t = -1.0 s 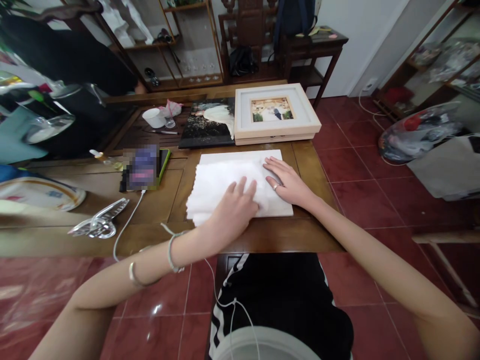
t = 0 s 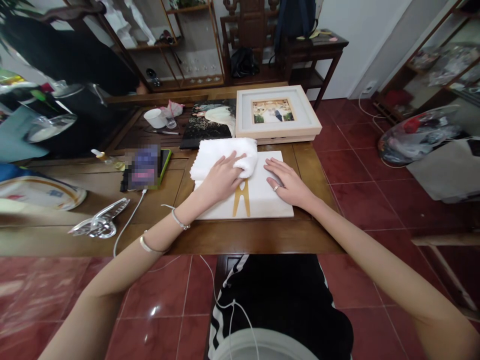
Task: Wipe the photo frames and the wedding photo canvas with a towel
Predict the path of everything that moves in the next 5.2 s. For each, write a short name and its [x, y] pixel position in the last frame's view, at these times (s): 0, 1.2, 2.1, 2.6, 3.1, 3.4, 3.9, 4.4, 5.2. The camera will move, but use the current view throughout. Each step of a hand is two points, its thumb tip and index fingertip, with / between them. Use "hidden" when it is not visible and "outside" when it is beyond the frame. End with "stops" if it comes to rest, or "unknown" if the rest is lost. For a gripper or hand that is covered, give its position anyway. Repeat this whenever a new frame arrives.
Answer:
white towel: [223, 160] [204, 160] [190, 200] [190, 165] [179, 218] [186, 191] [201, 179] [188, 203] [231, 161]
left hand: [240, 175]/[243, 173] [222, 173]/[225, 173] [207, 220]/[207, 229] [208, 182]/[210, 182] [194, 243]/[193, 254] [207, 210]/[205, 219] [222, 197]/[225, 200] [197, 224]/[207, 231] [243, 171]/[248, 176]

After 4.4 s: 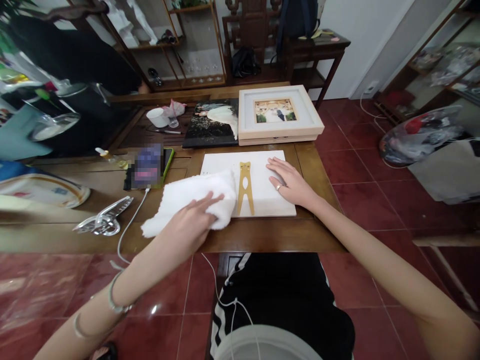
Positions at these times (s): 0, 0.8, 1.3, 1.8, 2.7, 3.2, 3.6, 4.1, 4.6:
white towel: [192, 201] [234, 161] [235, 214] [239, 161] [239, 194] [240, 168] [258, 212] [225, 191] [258, 157]
left hand: [201, 222]/[210, 229] [246, 170]/[251, 175] [254, 237]/[256, 239] [257, 175]/[260, 172] [259, 212]/[261, 210] [262, 177]/[263, 177] [280, 237]/[280, 230] [241, 207]/[245, 209] [266, 169]/[271, 173]
right hand: [271, 178]/[263, 167] [270, 179]/[262, 166] [273, 176]/[262, 167] [272, 177]/[262, 163] [272, 174]/[263, 164] [275, 172]/[267, 156] [278, 163]/[269, 155] [270, 178]/[266, 160] [272, 180]/[262, 174]

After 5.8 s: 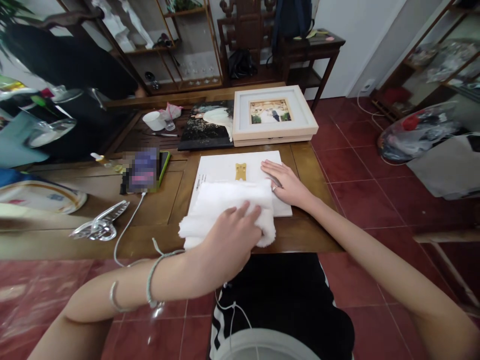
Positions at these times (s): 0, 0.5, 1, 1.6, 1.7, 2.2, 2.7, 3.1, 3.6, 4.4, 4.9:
white towel: [228, 212] [230, 161] [226, 198] [221, 165] [218, 161] [207, 210] [203, 182] [198, 168] [191, 219] [190, 181] [184, 210]
left hand: [245, 236]/[251, 238] [244, 178]/[253, 174] [242, 218]/[247, 218] [235, 185]/[242, 184] [234, 179]/[241, 176] [220, 233]/[226, 241] [220, 201]/[225, 202] [214, 187]/[217, 191] [201, 244]/[206, 257] [208, 202]/[209, 209] [196, 235]/[201, 244]

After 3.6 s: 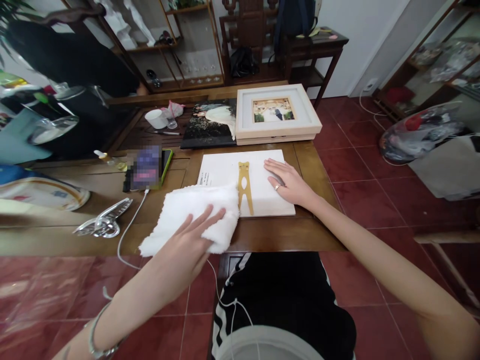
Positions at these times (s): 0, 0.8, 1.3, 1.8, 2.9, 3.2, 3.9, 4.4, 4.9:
white towel: [193, 217] [193, 179] [187, 208] [197, 166] [201, 168] [214, 161] [234, 191] [237, 172] [233, 158]
left hand: [204, 242]/[209, 255] [210, 200]/[211, 207] [199, 233]/[204, 242] [214, 182]/[216, 185] [217, 176]/[211, 185] [235, 162]/[226, 170] [252, 212]/[257, 210] [250, 192]/[257, 189] [263, 166]/[258, 164]

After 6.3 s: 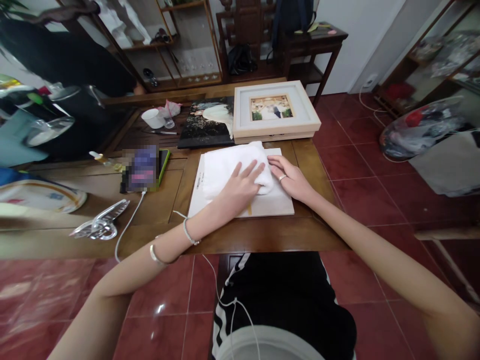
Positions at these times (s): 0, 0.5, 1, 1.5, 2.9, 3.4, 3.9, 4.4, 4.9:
white towel: [237, 170] [236, 222] [227, 176] [247, 153] [229, 156] [227, 212] [222, 182] [215, 179] [209, 207]
left hand: [253, 188]/[257, 190] [248, 253]/[254, 254] [239, 186]/[238, 191] [263, 163]/[264, 166] [245, 163]/[248, 164] [246, 232]/[245, 235] [237, 195]/[245, 193] [228, 198]/[232, 200] [223, 228]/[220, 242]
right hand: [271, 166]/[264, 157] [266, 176]/[257, 163] [267, 178]/[257, 164] stops

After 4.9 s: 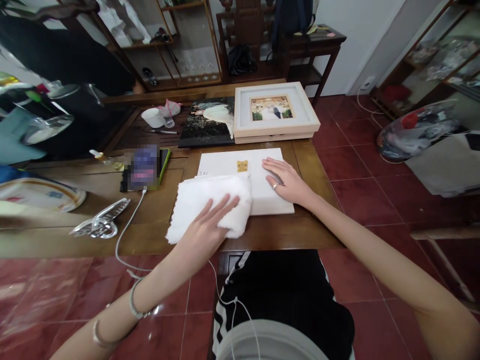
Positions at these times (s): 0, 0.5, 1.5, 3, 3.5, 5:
white towel: [210, 206] [202, 171] [202, 178] [230, 156] [237, 194] [226, 205]
left hand: [224, 227]/[221, 240] [217, 185]/[220, 189] [215, 195]/[219, 200] [250, 160]/[237, 168] [255, 212]/[257, 213] [245, 219]/[250, 220]

